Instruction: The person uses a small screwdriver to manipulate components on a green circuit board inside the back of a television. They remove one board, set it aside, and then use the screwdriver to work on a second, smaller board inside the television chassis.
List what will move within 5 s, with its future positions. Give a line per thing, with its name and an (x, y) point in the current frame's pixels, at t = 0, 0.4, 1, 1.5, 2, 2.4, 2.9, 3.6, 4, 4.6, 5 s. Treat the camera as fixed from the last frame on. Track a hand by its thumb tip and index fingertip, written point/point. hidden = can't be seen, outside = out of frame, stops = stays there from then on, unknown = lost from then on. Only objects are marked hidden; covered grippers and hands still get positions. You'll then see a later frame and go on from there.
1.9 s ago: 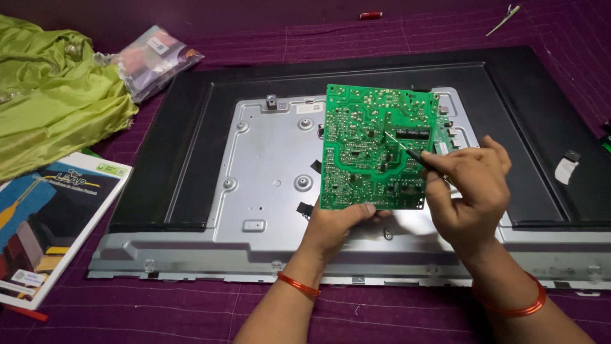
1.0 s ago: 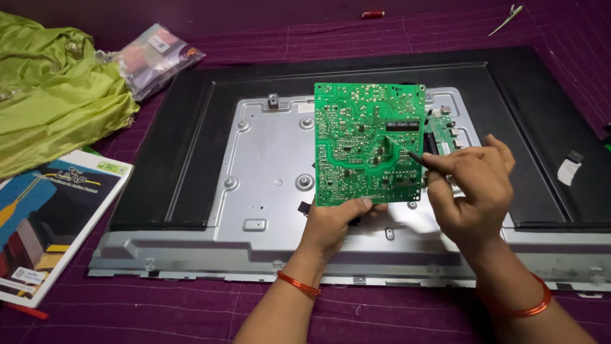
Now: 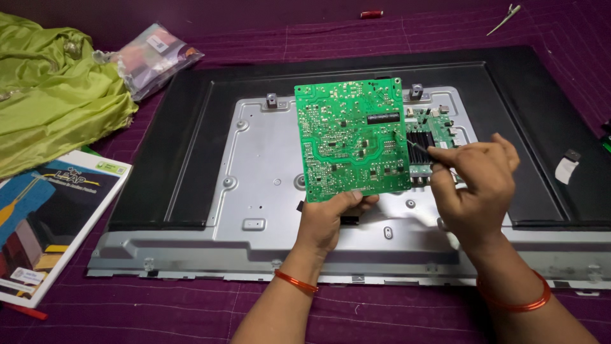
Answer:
green and cream power circuit board: (352, 140) (350, 139) (351, 137) (379, 151) (413, 162) (417, 167) (409, 165) (392, 161) (395, 150) (372, 144) (380, 147)
small metal tool with dark green grip: (437, 158) (437, 157) (441, 148) (412, 180) (439, 204) (434, 199) (432, 196) (419, 206) (445, 182) (417, 214) (401, 217)
left hand: (356, 193)/(364, 183) (355, 192)/(363, 183) (354, 193)/(363, 180) (372, 210)/(377, 189) (391, 225)/(393, 205) (395, 229)/(399, 207) (392, 226)/(393, 207) (387, 221)/(390, 203) (380, 216)/(384, 196) (370, 208)/(373, 184) (375, 209)/(376, 188)
right hand: (439, 164)/(432, 161) (440, 164)/(433, 161) (448, 158)/(442, 150) (401, 186)/(408, 175) (415, 199)/(403, 174) (407, 191)/(410, 178) (409, 191)/(401, 172) (404, 213)/(390, 197) (445, 190)/(429, 169) (400, 213)/(396, 199) (394, 224)/(384, 206)

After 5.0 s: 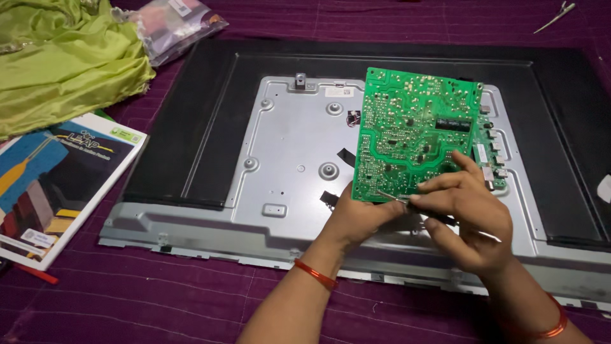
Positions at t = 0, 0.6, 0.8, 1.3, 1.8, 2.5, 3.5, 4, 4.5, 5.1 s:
small metal tool with dark green grip: (437, 215) (439, 217) (448, 216) (459, 210) (455, 206) (452, 200) (474, 196) (487, 192) (497, 183) (510, 169)
right hand: (428, 221)/(419, 202) (429, 222)/(415, 206) (435, 222)/(424, 205) (449, 215)/(436, 200) (440, 210)/(430, 194) (435, 204)/(429, 185) (458, 196)/(449, 183) (469, 189)/(460, 182) (488, 181)/(471, 176) (503, 165)/(491, 162)

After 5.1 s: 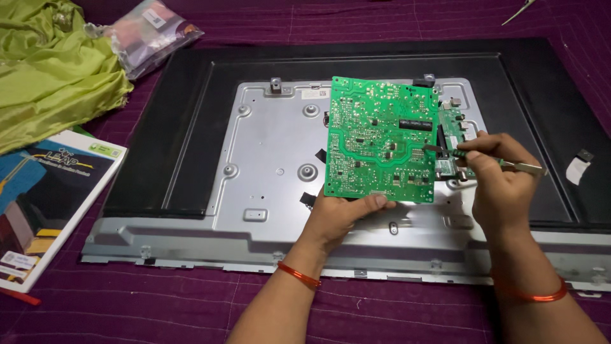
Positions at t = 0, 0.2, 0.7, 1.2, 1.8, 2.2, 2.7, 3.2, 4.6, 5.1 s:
green and cream power circuit board: (382, 141) (379, 138) (379, 134) (408, 141) (409, 161) (422, 137) (415, 122) (380, 160) (281, 125) (282, 131)
small metal tool with dark green grip: (480, 159) (482, 159) (481, 163) (514, 132) (484, 143) (494, 142) (481, 154) (490, 133) (354, 125) (333, 133)
left hand: (382, 198)/(381, 171) (380, 196)/(380, 171) (378, 196)/(377, 166) (392, 200)/(394, 179) (336, 172)/(326, 147) (341, 161)/(354, 153) (391, 184)/(384, 151) (342, 197)/(353, 155) (218, 128)/(233, 113) (240, 133)/(237, 124)
right hand: (474, 155)/(463, 153) (478, 158)/(466, 155) (476, 164)/(465, 161) (533, 124)/(507, 111) (473, 147)/(457, 123) (484, 141)/(478, 112) (465, 153)/(477, 118) (528, 126)/(480, 118) (335, 137)/(340, 117) (316, 140)/(325, 123)

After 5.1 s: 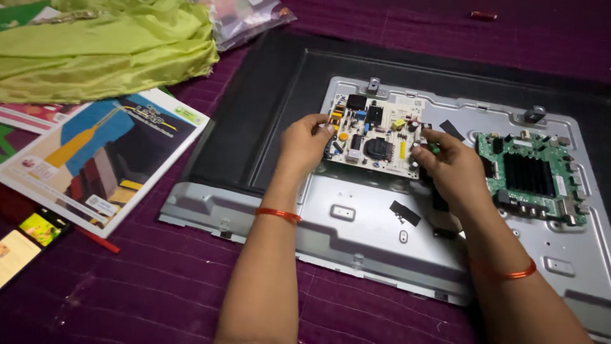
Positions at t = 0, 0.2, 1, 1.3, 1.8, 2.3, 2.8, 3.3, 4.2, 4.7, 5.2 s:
green and cream power circuit board: (375, 134) (373, 135) (372, 136) (372, 137) (372, 136) (371, 136) (372, 137) (372, 137) (373, 136) (367, 141) (365, 142)
small metal tool with dark green grip: (432, 147) (421, 151) (424, 151) (421, 152) (421, 152) (421, 153) (422, 153) (421, 154) (422, 158) (478, 171) (460, 218)
left hand: (331, 127)/(326, 117) (330, 132)/(325, 118) (328, 143)/(324, 123) (327, 143)/(323, 123) (327, 143)/(322, 124) (326, 143)/(322, 123) (327, 143)/(324, 124) (328, 145)/(324, 127) (323, 148)/(325, 130) (400, 166)/(398, 142) (400, 177)/(402, 148)
right hand: (414, 151)/(422, 134) (407, 158)/(418, 139) (408, 162)/(419, 137) (405, 160)/(417, 140) (407, 159)/(415, 141) (405, 161)/(414, 143) (406, 161)/(414, 142) (407, 161)/(416, 145) (402, 167)/(415, 145) (470, 176)/(466, 153) (460, 251)/(447, 218)

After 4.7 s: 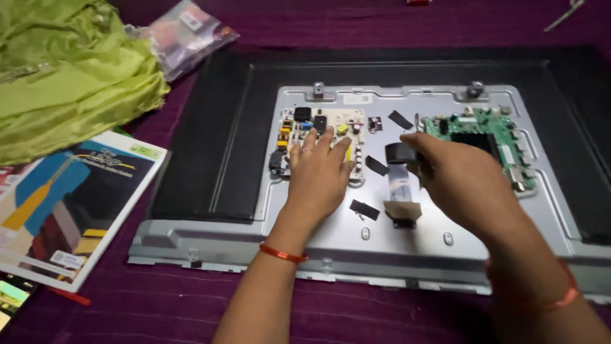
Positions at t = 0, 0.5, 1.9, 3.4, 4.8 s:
small metal tool with dark green grip: (420, 158) (414, 205) (416, 216) stops
long yellow screwdriver with green handle: hidden hidden hidden (534, 107) (548, 98)
left hand: (352, 164)/(347, 140) (355, 174)/(353, 145) (356, 179)/(357, 148) (351, 223)/(351, 216) (358, 221)/(358, 216)
right hand: (414, 164)/(409, 142) (422, 237)/(403, 207) outside (510, 93)/(491, 101) (492, 97)/(474, 102)

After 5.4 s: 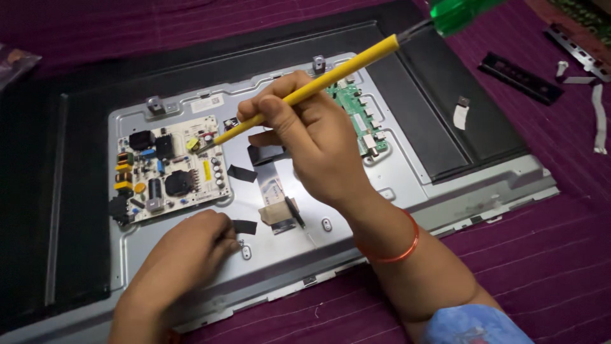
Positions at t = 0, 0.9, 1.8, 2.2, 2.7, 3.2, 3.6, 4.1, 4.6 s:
long yellow screwdriver with green handle: (348, 67) (365, 55) (387, 42) (395, 28) (399, 6) (329, 136) (330, 131) (332, 128) (333, 143)
left hand: (240, 244)/(227, 241) (191, 177)/(190, 169) (173, 168)/(172, 161) (203, 173)/(202, 166) (244, 165)/(245, 162) (224, 160)/(223, 159) stops
right hand: (271, 100)/(257, 103) (297, 101)/(277, 105) (325, 67)/(303, 74) (321, 74)/(305, 80) (330, 61)/(311, 62) (555, 135)/(547, 125) (535, 155)/(526, 141) outside (479, 174)/(465, 173)

